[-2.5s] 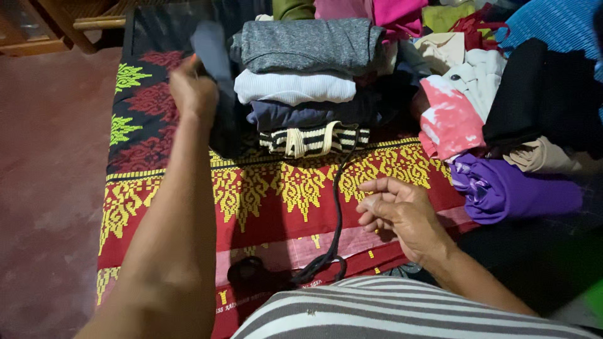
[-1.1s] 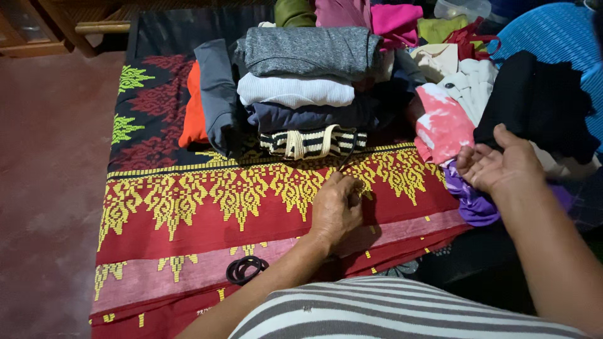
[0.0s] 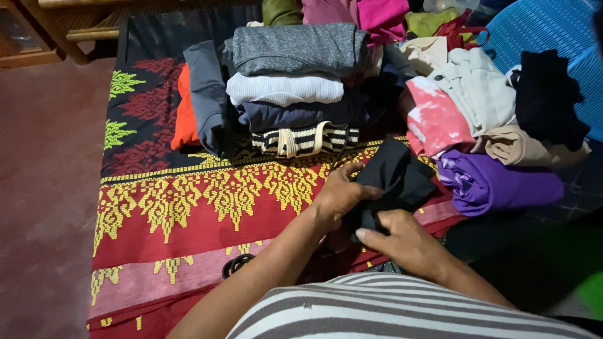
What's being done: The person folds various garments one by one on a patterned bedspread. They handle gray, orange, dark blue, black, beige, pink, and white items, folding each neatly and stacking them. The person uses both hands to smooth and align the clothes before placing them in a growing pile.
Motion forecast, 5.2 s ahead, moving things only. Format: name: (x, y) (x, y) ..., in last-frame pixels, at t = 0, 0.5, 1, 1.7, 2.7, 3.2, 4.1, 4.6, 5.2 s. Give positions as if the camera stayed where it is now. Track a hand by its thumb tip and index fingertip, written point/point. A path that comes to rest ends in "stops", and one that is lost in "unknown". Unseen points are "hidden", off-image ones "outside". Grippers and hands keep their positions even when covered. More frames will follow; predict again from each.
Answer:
black elastic-waist shorts: (391, 186) (377, 197) (366, 198) (377, 205) (365, 205) (350, 204) (334, 214) (333, 208) (342, 200)
left hand: (377, 188)/(365, 166) (358, 180)/(348, 148) (348, 180)/(341, 152) (342, 197)/(318, 145) (301, 200)/(302, 170) (287, 206)/(262, 155) (264, 209)/(265, 165) (264, 202)/(277, 151) (273, 204)/(269, 168)
right hand: (362, 235)/(373, 243) (401, 190)/(412, 182) (375, 199)/(385, 169) (409, 197)/(408, 163) (433, 196)/(427, 172) (398, 185)/(400, 150) (380, 180)/(394, 149) (411, 191)/(413, 182) (345, 213)/(344, 171)

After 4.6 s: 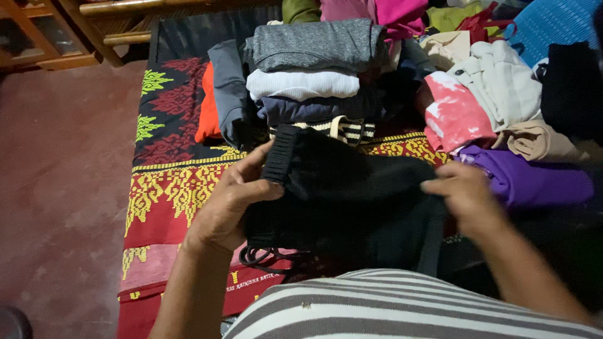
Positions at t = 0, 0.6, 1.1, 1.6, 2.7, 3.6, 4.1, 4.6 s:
black elastic-waist shorts: (347, 202) (357, 193) (356, 185) (379, 188) (373, 191) (390, 191) (357, 187) (225, 64)
left hand: (276, 190)/(290, 143) (288, 195)/(284, 162) (303, 180)/(279, 143) (366, 193)/(338, 143) (344, 197)/(332, 195) (371, 180)/(367, 174) (345, 172)/(348, 155) (201, 48)/(195, 31)
right hand: (428, 186)/(431, 178) (358, 206)/(357, 164) (357, 198)/(346, 176) (380, 176)/(362, 165) (373, 195)/(379, 163) (403, 195)/(387, 175) (379, 188)/(373, 170) (379, 202)/(366, 195)

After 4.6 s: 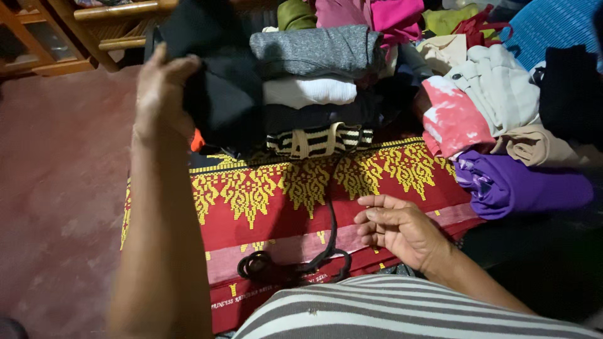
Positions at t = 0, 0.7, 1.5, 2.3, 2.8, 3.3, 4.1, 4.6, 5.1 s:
black elastic-waist shorts: (217, 75) (222, 96) (216, 102) stops
black strappy top: (570, 93) (570, 93) (570, 93) (571, 91) (455, 145) (409, 170) (376, 195) (403, 170) (405, 134)
left hand: (192, 59)/(186, 42) (244, 89)/(239, 69) (340, 164)/(343, 146) (357, 201)/(365, 189) (375, 210)/(368, 164) (375, 205)/(384, 181) (338, 129)/(341, 131) (325, 107)/(329, 97) (327, 59)/(333, 40)
right hand: (375, 211)/(363, 204) (374, 211)/(363, 203) (481, 157)/(479, 150) (568, 122)/(586, 128) (400, 184)/(414, 188) (373, 203)/(370, 201) (431, 174)/(437, 154) (491, 126)/(477, 104) (531, 73)/(534, 37)

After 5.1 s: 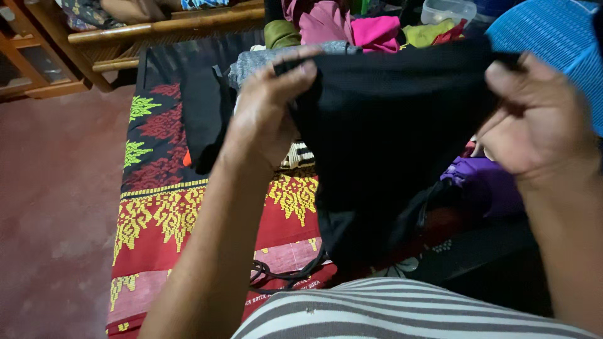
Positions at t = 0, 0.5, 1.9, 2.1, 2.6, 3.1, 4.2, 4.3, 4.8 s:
black strappy top: (386, 141) (394, 86) (261, 152) (291, 139) (336, 182) (324, 214) (354, 220) stops
left hand: (309, 73)/(314, 55) outside (158, 72)/(164, 65) (148, 73)/(159, 79) (208, 140)/(210, 149) (238, 200)/(238, 191) (302, 201)/(297, 173) (285, 195)/(277, 173) (298, 219)/(274, 208)
right hand: (497, 82)/(498, 48) (536, 25)/(550, 1) (404, 186)/(389, 168) (466, 150)/(456, 127) (467, 135)/(468, 113) (364, 212)/(365, 179) (335, 193)/(310, 199) (328, 207)/(313, 202) (338, 202)/(337, 167)

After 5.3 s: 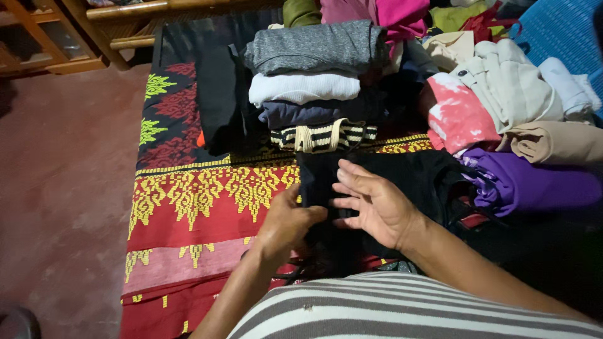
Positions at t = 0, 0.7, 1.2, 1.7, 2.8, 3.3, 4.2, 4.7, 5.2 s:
black strappy top: (382, 207) (399, 204) (393, 209) (394, 209) (381, 208) (381, 207) (390, 206) (371, 200) (290, 141)
left hand: (325, 212)/(324, 193) (382, 229)/(364, 190) (357, 212)/(330, 191) (367, 216)/(350, 191) (365, 206)/(344, 186) (375, 205)/(347, 194) (375, 199)/(363, 179) (368, 185)/(368, 178) (295, 127)/(294, 112)
right hand: (348, 172)/(342, 160) (372, 180)/(368, 174) (379, 177)/(391, 144) (353, 185)/(359, 166) (383, 190)/(389, 169) (379, 190)/(387, 159) (396, 193)/(399, 175) (379, 190)/(379, 171) (364, 198)/(358, 187)

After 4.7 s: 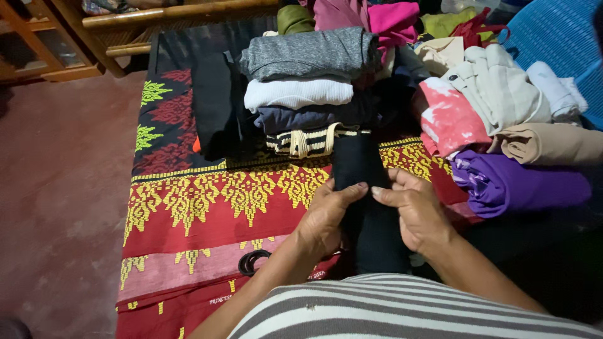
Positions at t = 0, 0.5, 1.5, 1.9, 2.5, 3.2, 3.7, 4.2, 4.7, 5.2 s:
black strappy top: (368, 201) (288, 142) (233, 84) (229, 90) stops
beige garment: (550, 144) (550, 144) (550, 144) (550, 144) (559, 134) (505, 141) (386, 170) (374, 176) (386, 182) (405, 161)
left hand: (365, 186)/(365, 179) (292, 128)/(291, 113) (238, 67)/(223, 38) (366, 171)/(368, 153) (363, 196)/(375, 185) (391, 185)/(387, 172) (369, 164)/(352, 146) (364, 172)/(332, 152) (360, 165)/(342, 157) (306, 145)/(337, 152)
right hand: (376, 190)/(375, 171) (361, 199)/(355, 188) (383, 189)/(376, 182) (483, 121)/(485, 111) (531, 146)/(549, 134) (544, 166)/(534, 143) (413, 199)/(406, 166) (396, 197)/(394, 161) (410, 176)/(408, 148) (483, 138)/(477, 109)

